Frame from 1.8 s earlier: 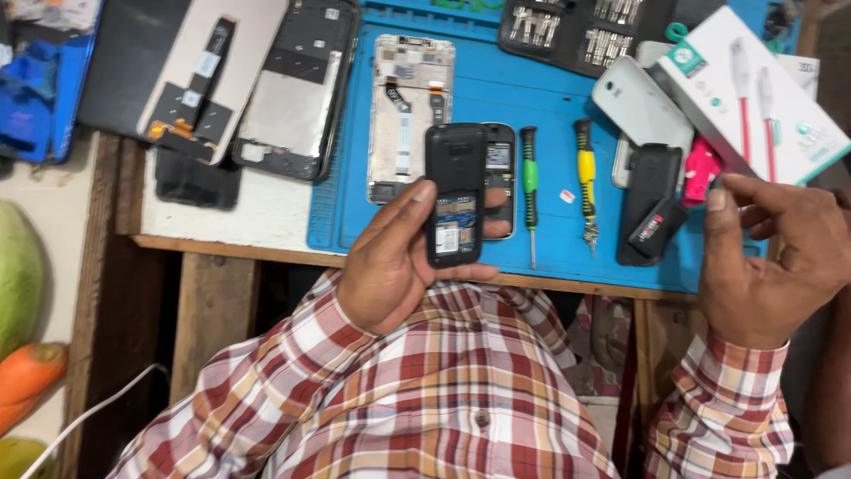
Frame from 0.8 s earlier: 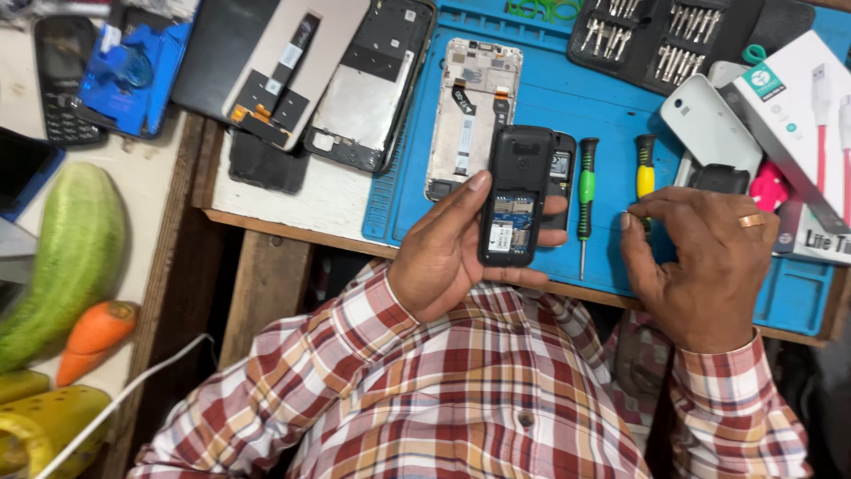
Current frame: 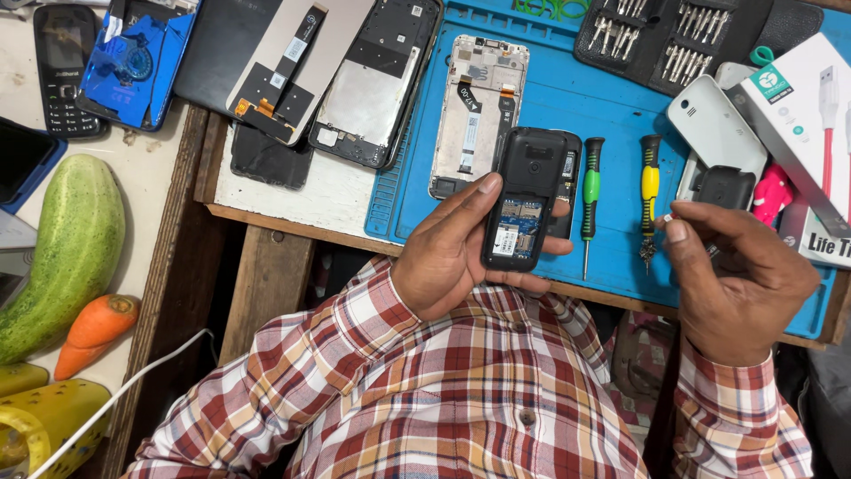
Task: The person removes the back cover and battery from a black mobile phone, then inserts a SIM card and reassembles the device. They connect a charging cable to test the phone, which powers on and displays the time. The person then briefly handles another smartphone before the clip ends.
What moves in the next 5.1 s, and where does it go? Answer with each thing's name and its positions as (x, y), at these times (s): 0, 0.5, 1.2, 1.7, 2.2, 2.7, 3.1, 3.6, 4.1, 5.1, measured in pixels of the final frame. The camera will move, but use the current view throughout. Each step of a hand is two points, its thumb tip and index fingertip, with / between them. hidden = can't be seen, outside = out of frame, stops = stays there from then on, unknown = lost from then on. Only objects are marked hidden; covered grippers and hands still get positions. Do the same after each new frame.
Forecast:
black keypad phone with open battery bay: (524, 200) (523, 198) (523, 198) (522, 197) (522, 197) (524, 197) (524, 197) (526, 194) (555, 211) (556, 209)
small red and white SIM card: (666, 218) (674, 217) (678, 216) (674, 219) (672, 223) (651, 229) (643, 228) (600, 253) hidden hidden
left hand: (487, 178)/(543, 174) (485, 179)/(545, 177) (487, 177)/(544, 175) (486, 175)/(544, 173) (483, 176)/(544, 172) (485, 176)/(544, 173) (486, 178)/(543, 172) (485, 176)/(546, 169) (515, 200)/(555, 186) (526, 199)/(548, 165)
right hand: (675, 218)/(686, 202) (676, 224)/(690, 204) (679, 220)/(694, 203) (679, 222)/(692, 210) (676, 227)/(688, 223) (660, 232)/(672, 225) (646, 234)/(657, 223) (617, 258)/(615, 248) (589, 273)/(580, 264) (588, 276)/(572, 256)

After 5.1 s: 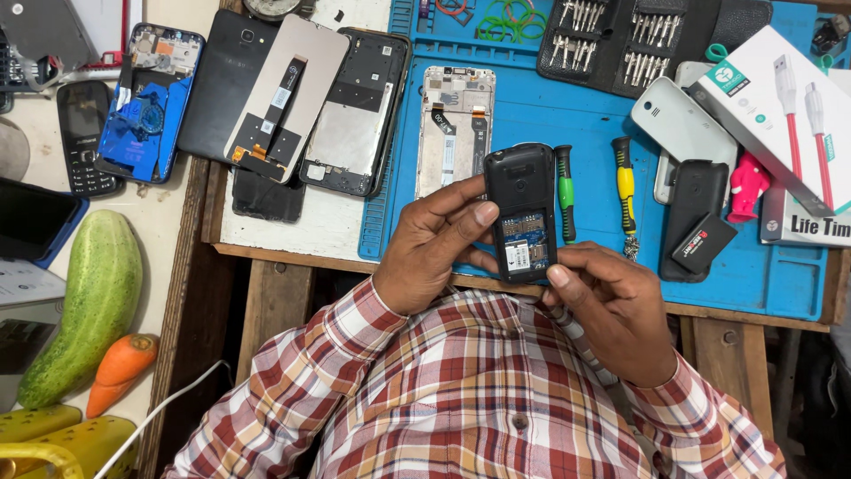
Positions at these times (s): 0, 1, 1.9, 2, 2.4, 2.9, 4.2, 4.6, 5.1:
black keypad phone with open battery bay: (521, 214) (521, 215) (519, 218) (519, 218) (518, 219) (521, 219) (520, 231) stops
right hand: (560, 274)/(544, 257) (554, 276)/(540, 262) (552, 282)/(540, 269) (552, 282)/(540, 269) (550, 283)/(538, 267) (550, 283)/(538, 269) (544, 296)/(535, 284) stops

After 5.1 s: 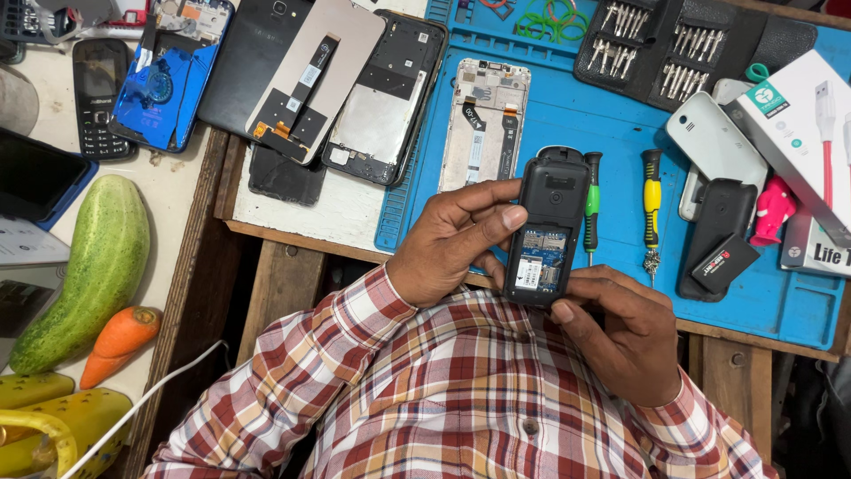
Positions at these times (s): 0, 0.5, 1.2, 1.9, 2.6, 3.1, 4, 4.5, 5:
black keypad phone with open battery bay: (547, 234) (546, 233) (547, 232) (546, 229) (544, 230) (545, 230) (541, 205) (555, 222) (564, 224)
small red and white SIM card: hidden hidden hidden (604, 270) (611, 273) (602, 271) (596, 259) (554, 253) (563, 252)
left hand: (514, 212)/(539, 184) (514, 210)/(542, 186) (513, 211)/(543, 187) (513, 207)/(540, 185) (513, 209)/(539, 187) (511, 207)/(539, 187) (509, 209)/(516, 182) (526, 234)/(531, 198) (537, 238)/(539, 207)
right hand: (559, 304)/(553, 288) (560, 305)/(554, 289) (561, 308)/(556, 290) (616, 277)/(610, 259) (621, 283)/(624, 269) (610, 283)/(612, 259) (607, 266)/(617, 256) (563, 260)/(574, 247) (574, 258)/(612, 216)

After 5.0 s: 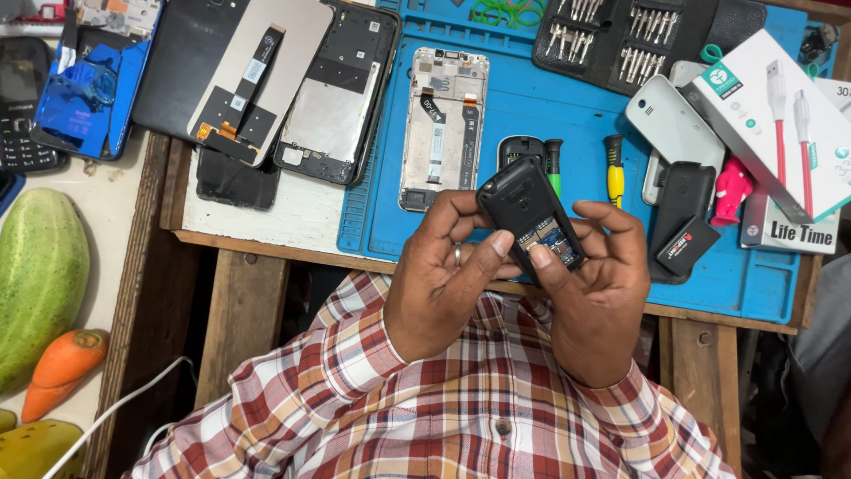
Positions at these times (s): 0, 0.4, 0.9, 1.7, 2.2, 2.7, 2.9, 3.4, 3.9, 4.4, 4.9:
black keypad phone with open battery bay: (531, 220) (541, 229) (540, 241) (541, 249) (538, 246) (534, 238) (525, 255) (524, 272) (530, 271) (556, 246) (562, 248)
small red and white SIM card: (531, 247) (537, 250) (529, 259) (526, 267) (522, 263) (509, 248) (507, 257) (507, 265) (515, 265) (537, 257) (540, 261)
left hand: (503, 238)/(503, 204) (512, 239)/(512, 208) (511, 235)/(519, 185) (512, 242)/(524, 194) (509, 232)/(524, 187) (502, 263)/(528, 183) (498, 270)/(531, 204) (508, 273)/(541, 227) (511, 274)/(546, 225) (524, 289)/(548, 200) (523, 294)/(554, 206)
right hand: (542, 254)/(579, 208) (548, 254)/(571, 215) (537, 268)/(570, 217) (533, 273)/(573, 228) (528, 279)/(570, 228) (525, 288)/(573, 244) (512, 304)/(547, 258) (517, 307)/(521, 271) (525, 299)/(561, 254) (543, 268)/(605, 189) (541, 262)/(605, 184)

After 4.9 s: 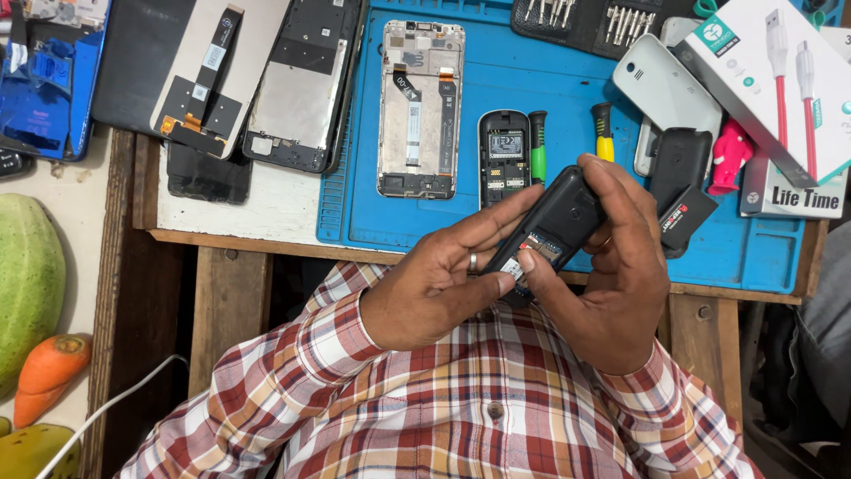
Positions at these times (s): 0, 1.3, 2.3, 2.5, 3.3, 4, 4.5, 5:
black keypad phone with open battery bay: (548, 233) (535, 227) (546, 224) (544, 222) (548, 215) (540, 207) (541, 211) (542, 214)
small red and white SIM card: (525, 247) (514, 239) (529, 236) (529, 232) (530, 223) (524, 217) (527, 222) (527, 223)
left hand: (510, 283)/(538, 189) (499, 260)/(515, 178) (504, 245)/(531, 180) (501, 242)/(528, 180) (507, 233)/(531, 169) (503, 231)/(523, 165) (504, 238)/(528, 174) (504, 239)/(525, 175)
right hand: (528, 249)/(590, 163) (517, 260)/(529, 234) (537, 243)/(607, 167) (532, 240)/(604, 166) (528, 233)/(573, 201) (522, 237)/(539, 214) stops

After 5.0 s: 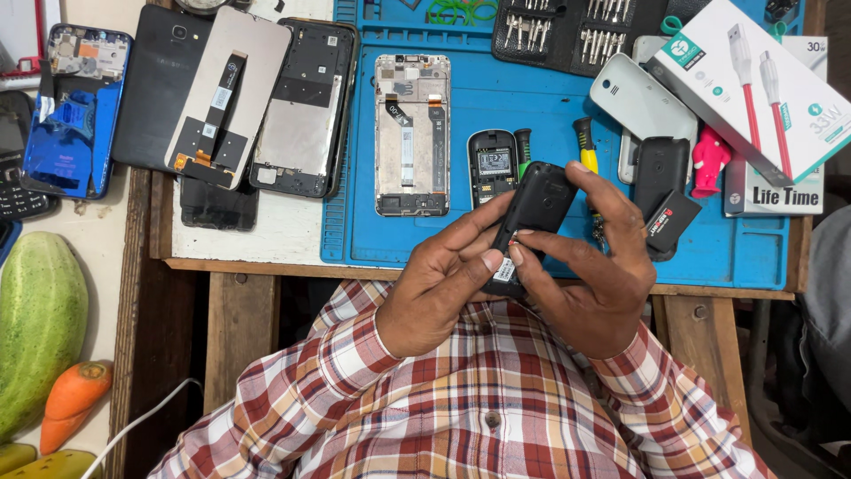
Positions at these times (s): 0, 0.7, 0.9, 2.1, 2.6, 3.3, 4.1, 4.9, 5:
black keypad phone with open battery bay: (528, 229) (527, 231) (523, 218) (526, 245) (523, 247) (530, 225) (534, 227) (542, 235) (542, 234)
small red and white SIM card: (515, 238) (512, 241) (508, 228) (508, 255) (507, 256) (519, 237) (523, 242) (529, 251) (528, 248)
left hand: (493, 253)/(510, 195) (493, 253)/(509, 194) (487, 241)/(504, 185) (503, 270)/(516, 208) (504, 269)/(514, 207) (500, 276)/(507, 190) (505, 280)/(511, 193) stops
right hand: (516, 248)/(528, 233) (514, 249)/(528, 230) (530, 253)/(578, 189) (524, 251)/(563, 183) (526, 250)/(557, 185) (524, 254)/(574, 163) (530, 247)/(580, 165) (543, 240)/(589, 168) (543, 241)/(588, 164)

